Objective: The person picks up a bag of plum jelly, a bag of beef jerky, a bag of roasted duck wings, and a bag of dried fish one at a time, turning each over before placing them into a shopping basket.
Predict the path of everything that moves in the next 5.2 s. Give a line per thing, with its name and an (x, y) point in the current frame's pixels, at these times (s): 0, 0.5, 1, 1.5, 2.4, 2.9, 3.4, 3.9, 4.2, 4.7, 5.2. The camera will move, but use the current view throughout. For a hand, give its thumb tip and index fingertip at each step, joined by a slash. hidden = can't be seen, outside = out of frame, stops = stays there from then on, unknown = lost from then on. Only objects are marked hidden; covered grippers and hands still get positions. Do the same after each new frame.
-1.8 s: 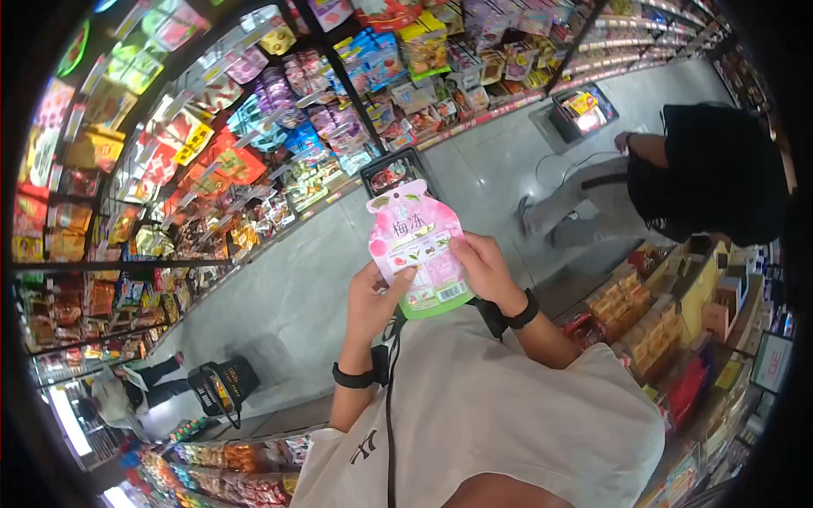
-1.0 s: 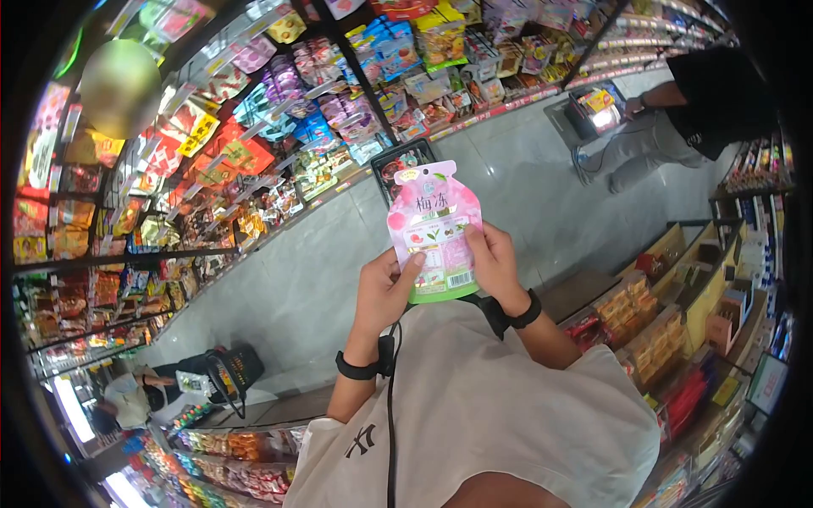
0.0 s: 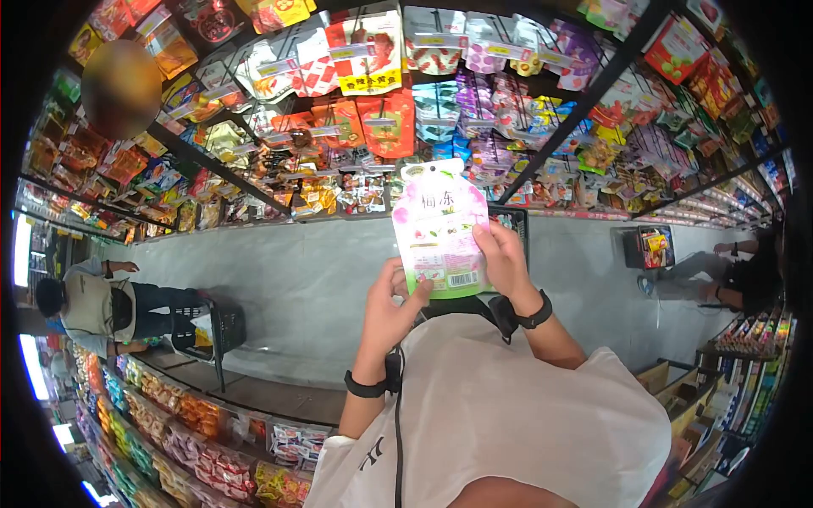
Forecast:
pink plum jelly pouch: (441, 231) (401, 120) (400, 82) (422, 60) (506, 13) outside outside outside outside stops
left hand: (428, 285)/(414, 253) (405, 149)/(377, 93) (388, 91)/(408, 68) (383, 53)/(394, 58) (481, 11)/(483, 17) outside outside outside outside outside outside
right hand: (474, 231)/(461, 231) (418, 124)/(411, 124) (406, 48)/(410, 34) (435, 21)/(454, 12) outside outside outside outside outside outside outside

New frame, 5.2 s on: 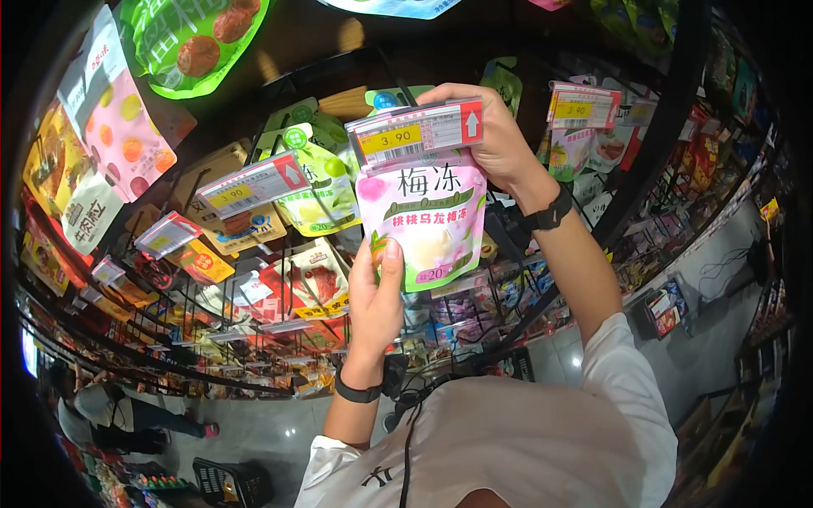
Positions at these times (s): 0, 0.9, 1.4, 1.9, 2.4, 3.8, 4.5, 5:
pink plum jelly pouch: (426, 207) (420, 215) (418, 219) (418, 215) (416, 204) (407, 164) stops
left hand: (393, 244)/(399, 220) (391, 253)/(399, 237) (386, 261)/(390, 235) (384, 254)/(384, 229) (380, 238)/(383, 211) (276, 343)/(290, 341) (407, 438)/(417, 433) (487, 462)/(492, 457)
right hand: (424, 124)/(410, 107) (418, 146)/(413, 113) (415, 146)/(420, 106) (423, 144)/(431, 104) (426, 132)/(424, 115) (462, 260)/(467, 247) (565, 452)/(566, 447) (585, 480)/(586, 475)

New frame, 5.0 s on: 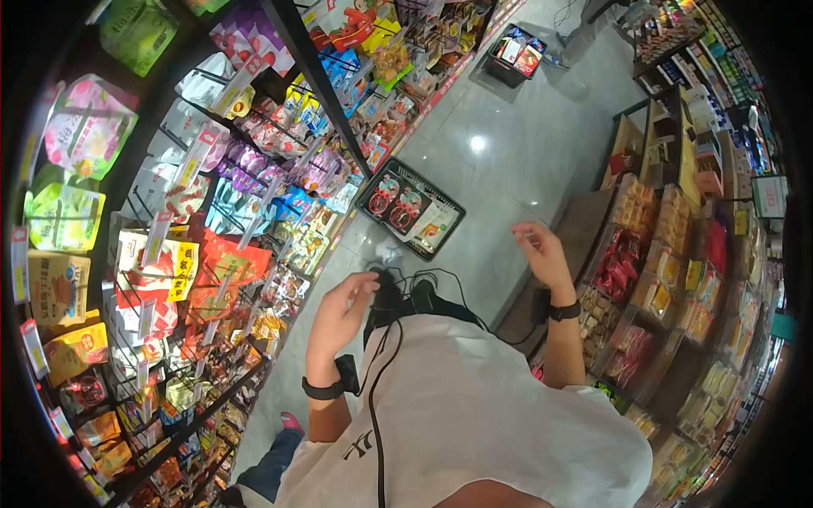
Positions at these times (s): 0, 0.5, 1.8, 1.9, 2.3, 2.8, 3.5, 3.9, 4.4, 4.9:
black and red snack pouch: (406, 210) (406, 210) (524, 191) (542, 186) (524, 197) (540, 201) (424, 339) (338, 415) (282, 382) (239, 281)
left hand: (368, 287)/(373, 278) (381, 248)/(381, 240) (431, 185)/(431, 175) (445, 196)/(445, 182) (498, 254)/(502, 185) (514, 245)/(511, 231) (420, 367)/(423, 351) (355, 424)/(357, 412) (304, 399)/(306, 386) (263, 312)/(259, 297)
right hand: (517, 236)/(515, 230) (457, 216)/(454, 215) (520, 196)/(518, 198) (537, 198)/(535, 199) (501, 219)/(517, 237) (561, 231)/(569, 205) (475, 360)/(460, 339) (394, 423)/(379, 405) (339, 387)/(321, 372) (299, 293)/(282, 276)

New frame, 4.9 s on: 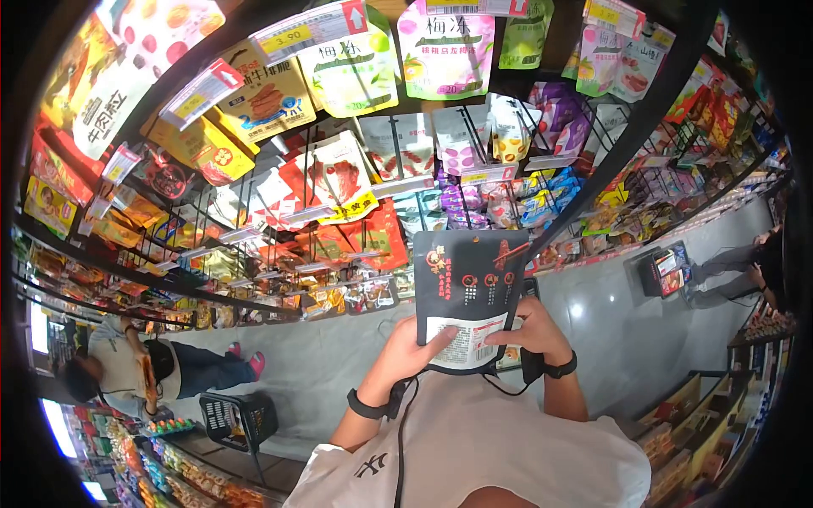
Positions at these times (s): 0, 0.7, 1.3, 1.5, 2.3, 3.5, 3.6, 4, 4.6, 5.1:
black and red snack pouch: (467, 300) (409, 293) (379, 318) (393, 325) (490, 384) (439, 493) (441, 491) (504, 474) (630, 420) (612, 424)
left hand: (454, 332)/(456, 317) (404, 334)/(404, 305) (376, 359)/(378, 333) (382, 368)/(389, 343) (493, 423)/(488, 404) outside/(440, 500) outside/(443, 500) (497, 492)/(495, 478) (625, 447)/(628, 430) (610, 450)/(609, 436)
right hand: (488, 343)/(485, 322) (438, 331)/(434, 313) (402, 359)/(404, 343) (411, 373)/(414, 356) (513, 407)/(509, 396) (463, 506)/(460, 496) (468, 505)/(465, 493) (526, 493)/(525, 480) (636, 439)/(634, 429) (618, 442)/(617, 429)

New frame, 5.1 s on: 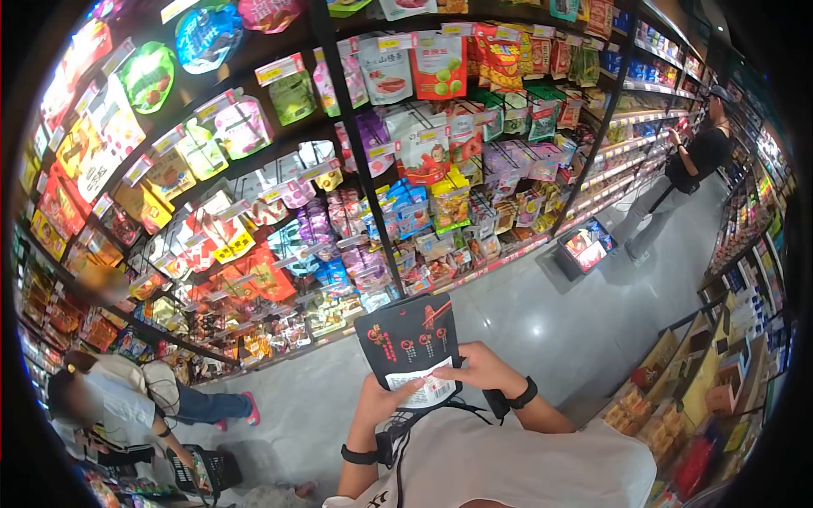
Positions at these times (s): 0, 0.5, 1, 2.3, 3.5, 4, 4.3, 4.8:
black and red snack pouch: (412, 352) (352, 369) (325, 389) (321, 411) (332, 412) (332, 407) (327, 410) (325, 404)
left hand: (422, 382)/(418, 367) (365, 400)/(360, 384) (339, 418)/(334, 403) (331, 436)/(328, 422) (347, 434)/(340, 422) (347, 430)/(340, 419) stops
right hand: (439, 376)/(436, 363) (377, 392)/(373, 377) (350, 409)/(347, 395) (343, 426)/(341, 414) (356, 421)/(352, 413) (359, 419)/(354, 409) (351, 419)/(347, 409) (352, 415)/(352, 405)

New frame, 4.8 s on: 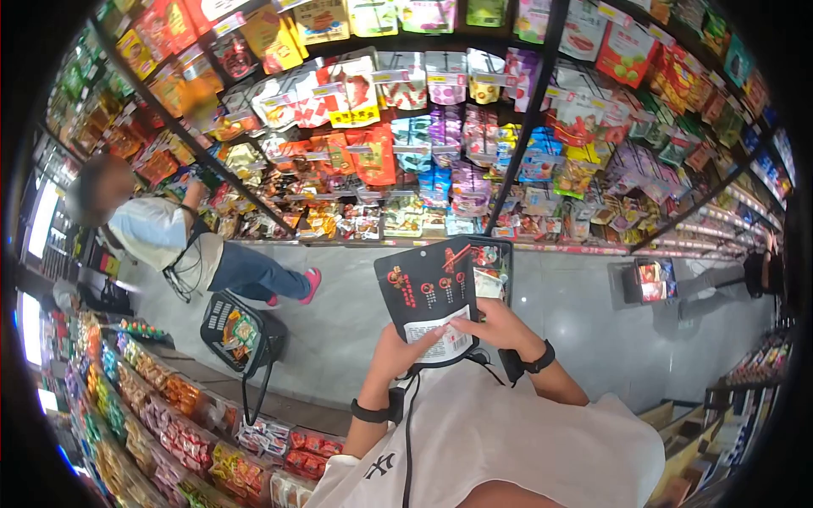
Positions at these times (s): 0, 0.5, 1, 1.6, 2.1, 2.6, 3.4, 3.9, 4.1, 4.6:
black and red snack pouch: (429, 301) (432, 297) (393, 307) (422, 321) (557, 336) (595, 325) (549, 242) (595, 223) (635, 225) (660, 241)
left hand: (441, 333)/(434, 316) (438, 332)/(436, 315) (395, 335)/(395, 322) (430, 350)/(425, 333) (563, 364)/(553, 351) (599, 356)/(591, 341) (555, 267)/(547, 260) (601, 246)/(594, 241) (639, 249)/(633, 245) (662, 262)/(658, 256)
right hand: (455, 323)/(454, 313) (454, 324)/(453, 313) (412, 332)/(412, 320) (444, 343)/(442, 331) (570, 356)/(565, 348) (603, 344)/(597, 336) (567, 263)/(562, 257) (610, 245)/(603, 239) (648, 244)/(641, 237) (670, 259)/(664, 253)

